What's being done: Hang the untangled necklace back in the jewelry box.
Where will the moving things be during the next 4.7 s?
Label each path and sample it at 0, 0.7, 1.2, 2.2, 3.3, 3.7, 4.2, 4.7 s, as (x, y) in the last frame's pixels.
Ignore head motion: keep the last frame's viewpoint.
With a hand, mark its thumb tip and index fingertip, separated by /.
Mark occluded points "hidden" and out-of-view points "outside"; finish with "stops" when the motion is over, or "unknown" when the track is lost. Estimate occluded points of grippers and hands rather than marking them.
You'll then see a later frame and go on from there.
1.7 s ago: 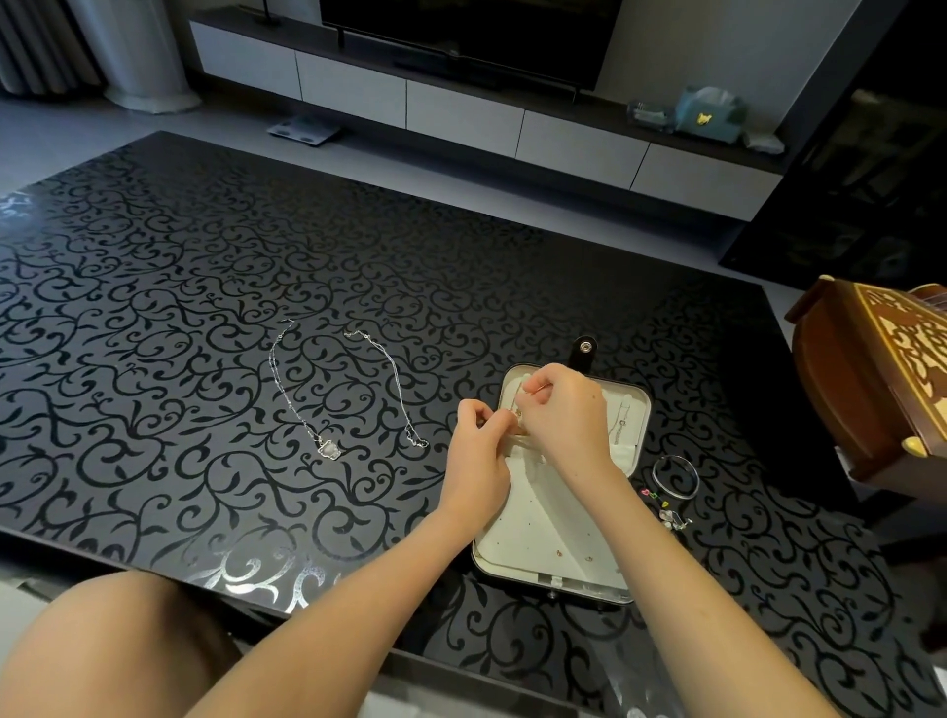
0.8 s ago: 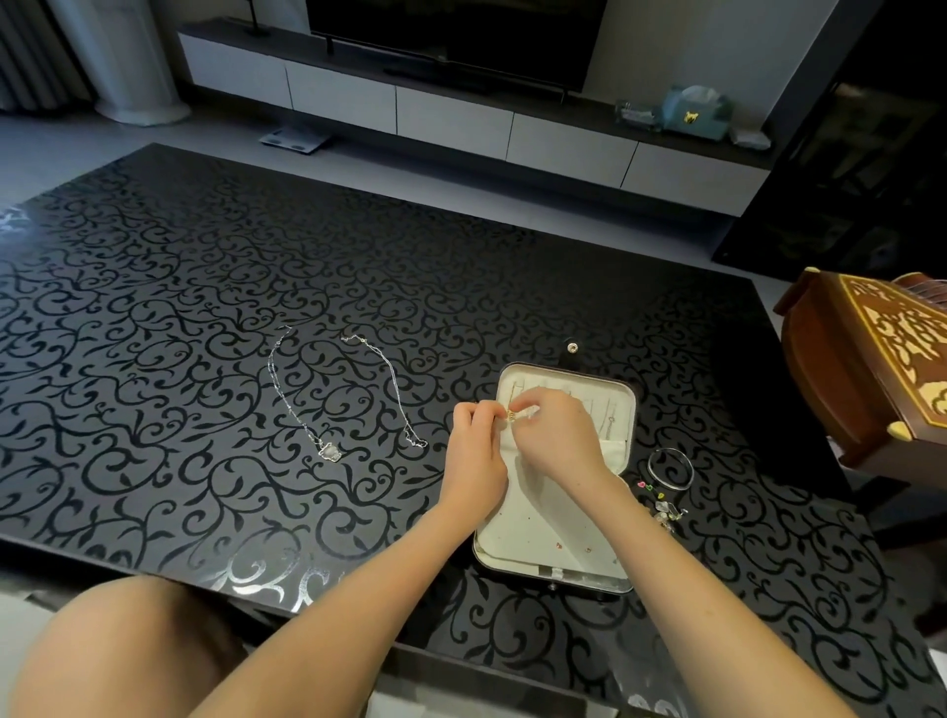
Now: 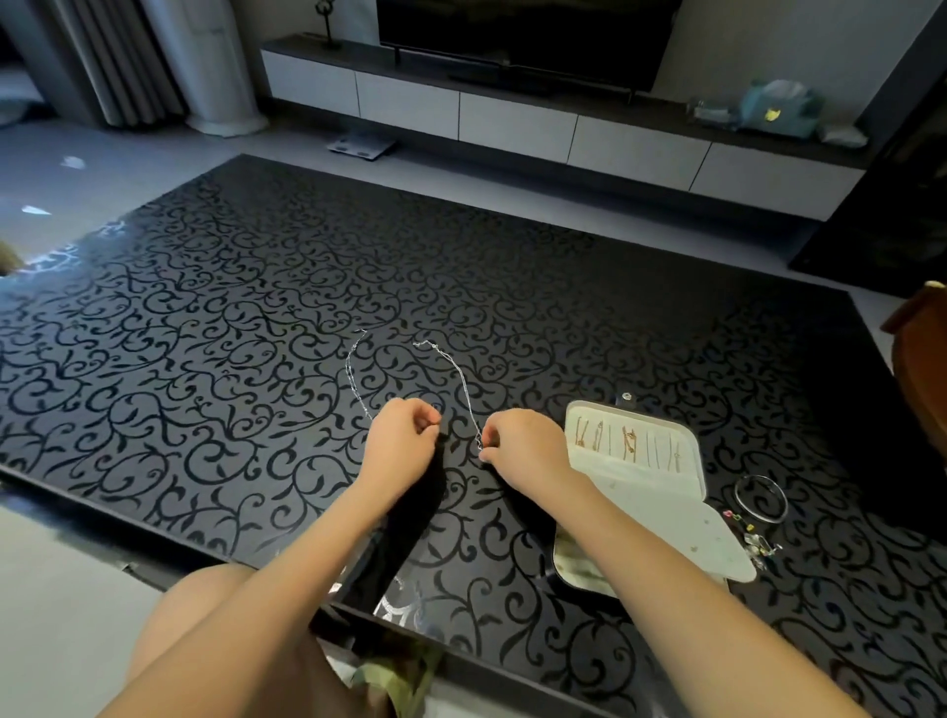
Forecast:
thin silver necklace: (465, 386) (499, 388) (565, 340) (643, 423) (759, 405) (700, 379) (674, 371) (660, 381)
left hand: (430, 421)/(437, 419) (501, 401)/(504, 408) (502, 397)/(516, 414) (805, 433)/(779, 399) (583, 433)/(582, 442) (603, 437)/(594, 438) (597, 457)/(598, 450) (581, 462)/(597, 453)
right hand: (483, 443)/(484, 439) (506, 377)/(502, 393) (669, 261)/(652, 279) (678, 451)/(667, 405) (794, 285)/(780, 311) (729, 287)/(716, 310) (700, 277)/(687, 299) (670, 311)/(664, 332)

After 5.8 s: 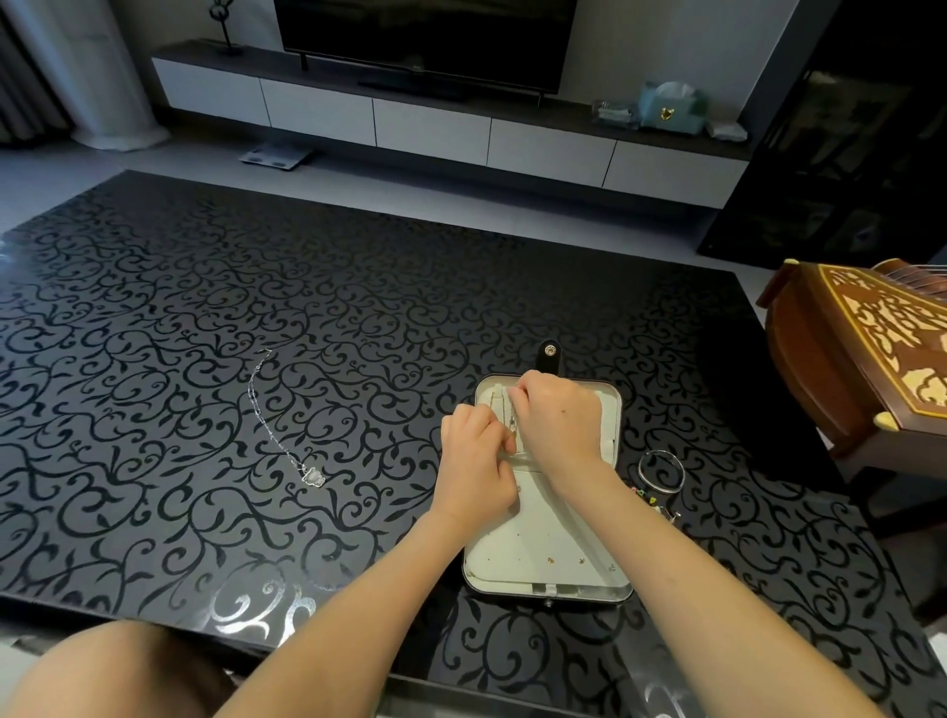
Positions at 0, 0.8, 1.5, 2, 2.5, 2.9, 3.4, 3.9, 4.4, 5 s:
jewelry box with white lining: (547, 491) (548, 490) (546, 502) (550, 511) stops
silver necklace with large pendant: (266, 426) (266, 426) (266, 426) (252, 417) (258, 415) (369, 454) (427, 490) (529, 418) (567, 411) (582, 355)
left hand: (491, 460)/(504, 451) (487, 462)/(505, 449) (489, 451)/(503, 453) (335, 468)/(297, 470) (294, 479)/(302, 491) (383, 435)/(370, 453) (454, 417)/(430, 452) (482, 340)/(469, 361) (478, 304)/(476, 334) (497, 362)/(507, 378)
right hand: (514, 392)/(528, 406) (536, 375)/(550, 360) (493, 407)/(513, 354) (395, 425)/(401, 385) (423, 463)/(425, 428) (388, 456)/(389, 414) (453, 470)/(433, 474) (557, 458)/(586, 484) (640, 476)/(630, 489) (687, 303)/(658, 301)

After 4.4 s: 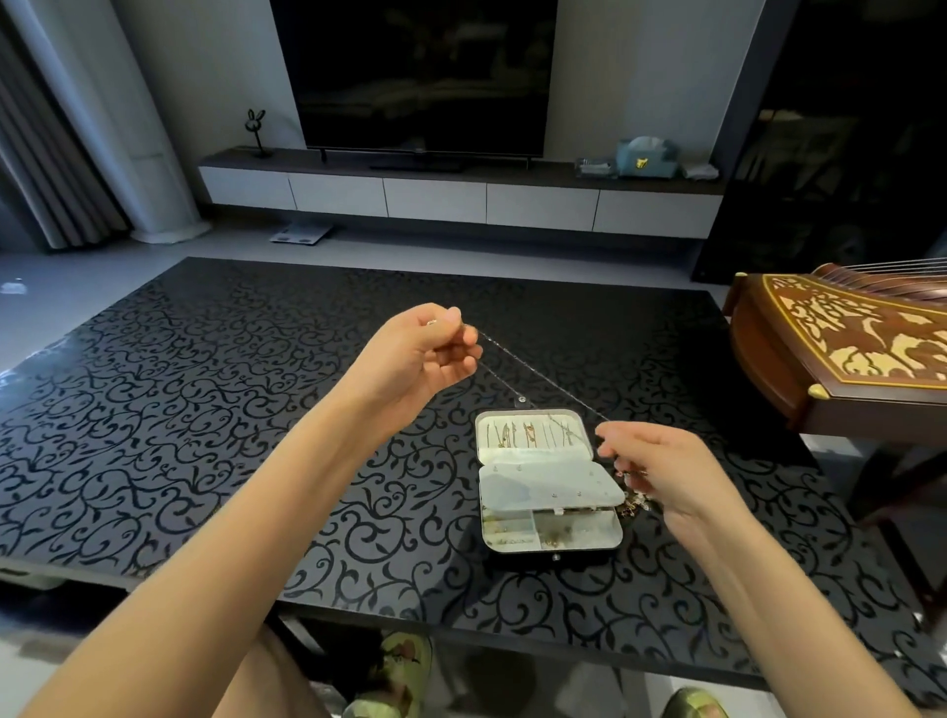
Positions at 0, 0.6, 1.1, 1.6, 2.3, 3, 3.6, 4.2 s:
jewelry box with white lining: (545, 483) (545, 483) (546, 477) (544, 461) (542, 462) (542, 463) (540, 463) (536, 489)
silver necklace with large pendant: (530, 382) (547, 349) (586, 379) (549, 354) (549, 380) (533, 416) (540, 415) hidden
left hand: (461, 313)/(459, 329) (491, 369)/(498, 379) (517, 446)/(515, 452) (519, 440)/(518, 448) (513, 450)/(516, 455) (513, 450)/(517, 453) (510, 451)/(516, 453) (514, 461)/(513, 460)
right hand: (598, 435)/(591, 445) (608, 302)/(587, 302) (576, 310)/(558, 316) (555, 287)/(537, 293) (540, 326)/(526, 335) (523, 381)/(525, 390) (528, 384)/(542, 372) (587, 450)/(581, 429)

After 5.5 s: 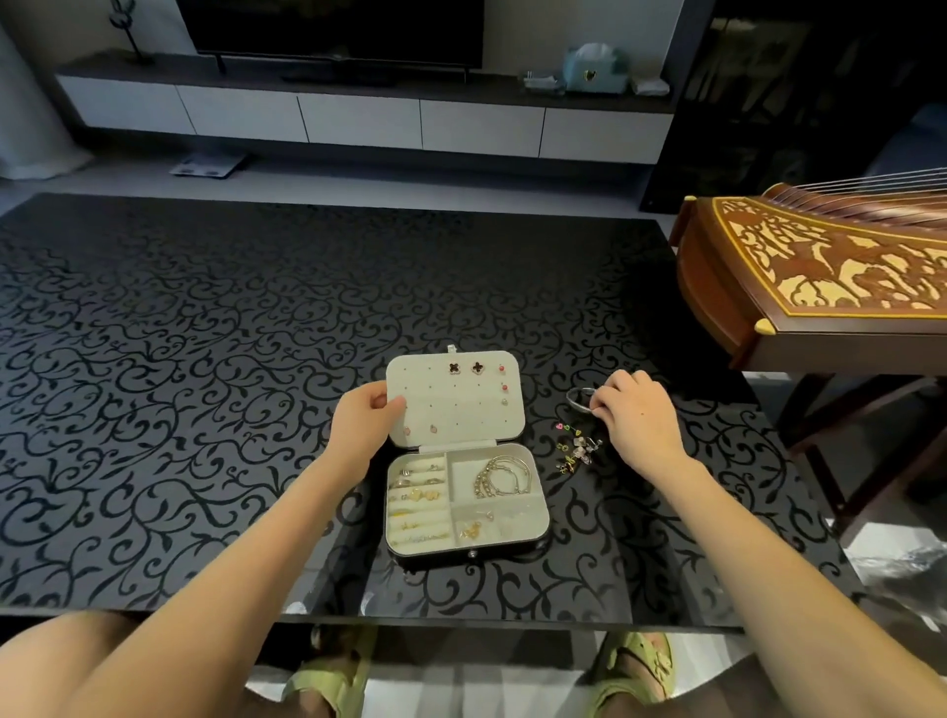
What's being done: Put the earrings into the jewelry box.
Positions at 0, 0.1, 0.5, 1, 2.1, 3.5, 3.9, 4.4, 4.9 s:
silver bangle: (586, 400) (564, 398) (492, 460) (485, 475) stops
small silver stud earring: hidden hidden hidden (579, 442) (459, 437) (401, 378) (409, 357) (400, 384) (401, 384)
left hand: (399, 402)/(402, 401) (401, 403)/(409, 404) (404, 411)/(416, 399) (423, 414)/(440, 410) (457, 442)/(476, 452) (406, 380)/(422, 401) (367, 358)/(372, 381) (383, 391)/(385, 385) (379, 388)/(380, 381)
right hand: (599, 405)/(599, 407) (584, 409)/(579, 414) (515, 486)/(511, 495) (586, 428)/(573, 422) (454, 443)/(451, 440) (389, 376)/(388, 388) (403, 368)/(415, 372) (409, 388)/(425, 379) (406, 383)/(416, 375)

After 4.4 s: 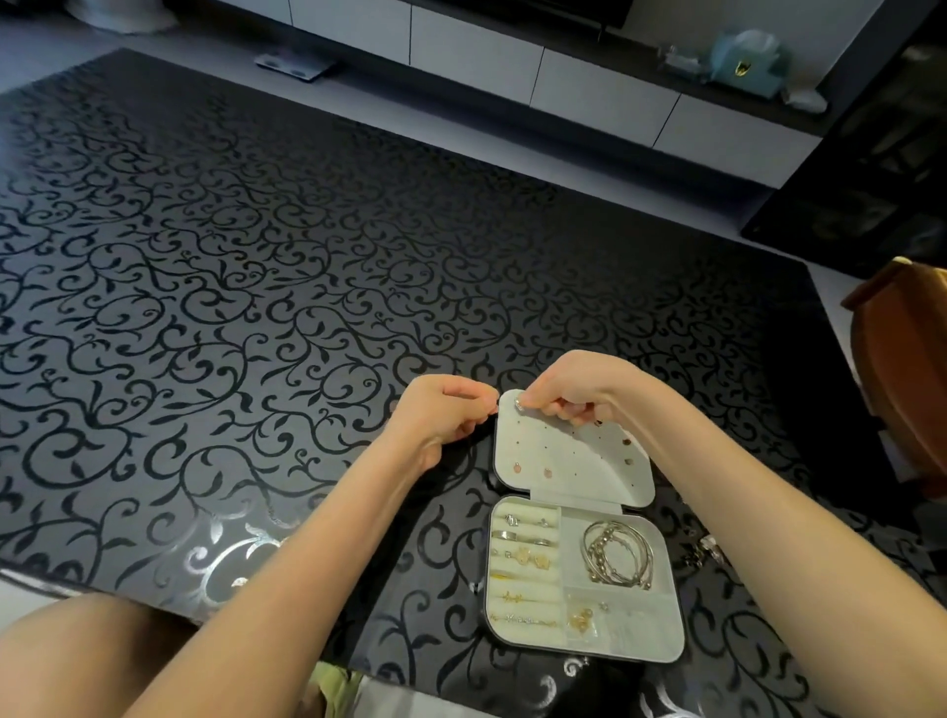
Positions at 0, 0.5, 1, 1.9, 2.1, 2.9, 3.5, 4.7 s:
small silver stud earring: (519, 404) (517, 403) (520, 403) (544, 430) (544, 458) (545, 475) (546, 476) (537, 483)
left hand: (493, 405)/(499, 399) (487, 398)/(492, 392) (486, 388)/(491, 389) (523, 410)/(533, 400) (541, 441)/(545, 418) (555, 467)/(560, 445) (551, 470)/(560, 451) (539, 470)/(545, 480)
right hand: (520, 407)/(548, 405) (517, 400)/(531, 393) (562, 379)/(588, 401) (547, 422)/(570, 421) (557, 453)/(576, 451) (558, 462)/(576, 465) (560, 464)/(577, 470) (548, 471)/(571, 476)

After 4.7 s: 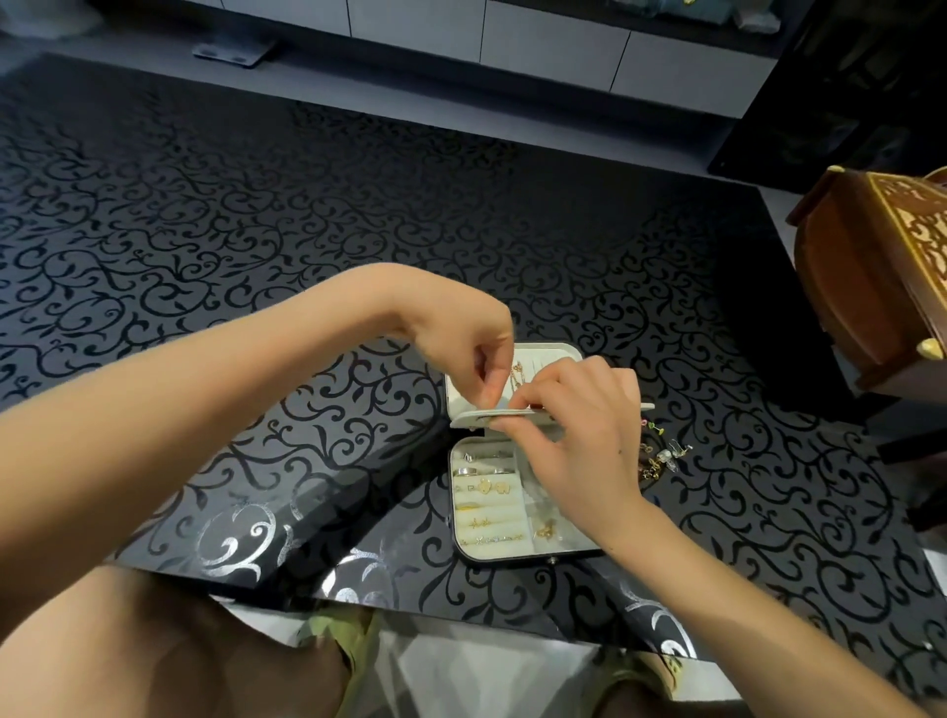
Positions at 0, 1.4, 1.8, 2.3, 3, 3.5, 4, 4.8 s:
jewelry box with white lining: (521, 456) (541, 452) (542, 449) (541, 443) stops
small silver stud earring: hidden hidden (661, 454) (679, 429) (512, 348) stops
left hand: (487, 404)/(493, 412) (485, 356)/(485, 346) (478, 345)/(480, 344) (480, 340)/(508, 322) (526, 343)/(510, 355) (519, 337)/(508, 347) (503, 327)/(489, 348) (513, 319)/(507, 344)
right hand: (494, 403)/(515, 405) (682, 412)/(674, 409) (662, 441)/(662, 439) (684, 427)/(682, 435) (510, 355)/(508, 357) (519, 353)/(506, 341) (510, 334)/(504, 343) (516, 340)/(510, 344)

